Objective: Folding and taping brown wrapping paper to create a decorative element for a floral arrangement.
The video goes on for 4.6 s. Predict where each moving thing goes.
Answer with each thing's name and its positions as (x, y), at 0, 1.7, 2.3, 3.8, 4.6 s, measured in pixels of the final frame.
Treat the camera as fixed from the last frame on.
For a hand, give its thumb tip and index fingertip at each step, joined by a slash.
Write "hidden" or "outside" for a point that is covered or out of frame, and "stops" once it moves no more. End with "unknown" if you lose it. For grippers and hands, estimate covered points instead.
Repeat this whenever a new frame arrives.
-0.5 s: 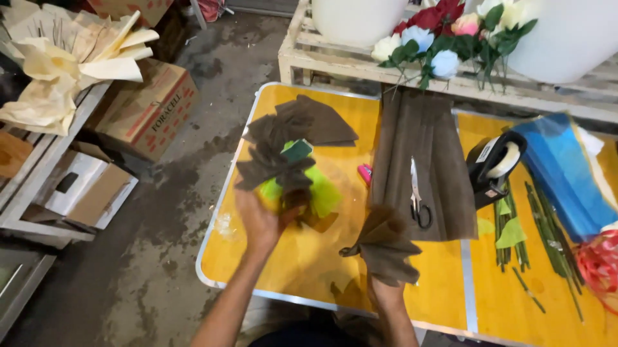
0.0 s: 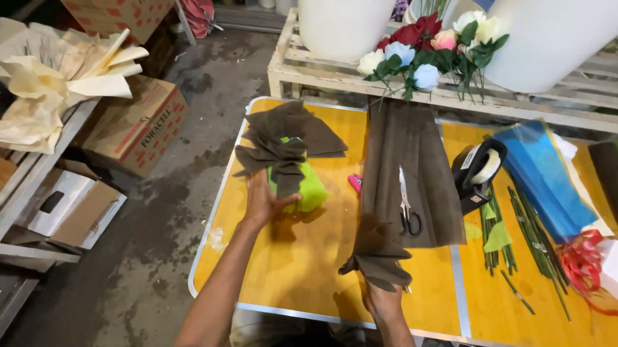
bouquet base with brown ruffles and lime green skirt: (285, 173) (303, 222) (307, 226) (305, 216) (305, 215)
pleated brown paper fan: (379, 256) (342, 199) (343, 196) (339, 190) (329, 185)
left hand: (298, 201)/(270, 167) (332, 220)/(321, 221) (329, 223)/(327, 217) (329, 216)/(322, 225) (334, 211)/(328, 219)
right hand: (348, 261)/(357, 246) (336, 220)/(340, 229) (336, 219)/(341, 219) (329, 216)/(351, 206) (328, 222)/(345, 212)

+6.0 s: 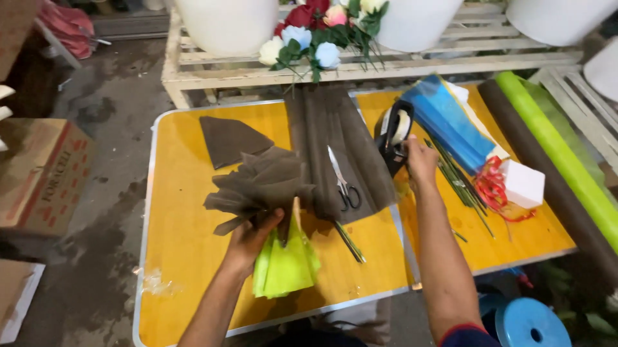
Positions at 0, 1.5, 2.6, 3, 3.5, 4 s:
bouquet base with brown ruffles and lime green skirt: (270, 220) (273, 237) (277, 232) (281, 226) (272, 225) (261, 230)
pleated brown paper fan: (282, 183) (278, 203) (287, 206) (294, 204) (286, 200) (282, 204)
left hand: (288, 210)/(282, 211) (279, 228)/(283, 220) (294, 227)/(276, 240) (302, 225)/(273, 234) (267, 224)/(268, 227) (279, 231)/(270, 234)
right hand: (407, 136)/(402, 145) (405, 155)/(398, 162) (297, 235)/(294, 238) (293, 230)/(302, 230) (291, 221)/(314, 223) (268, 231)/(277, 221)

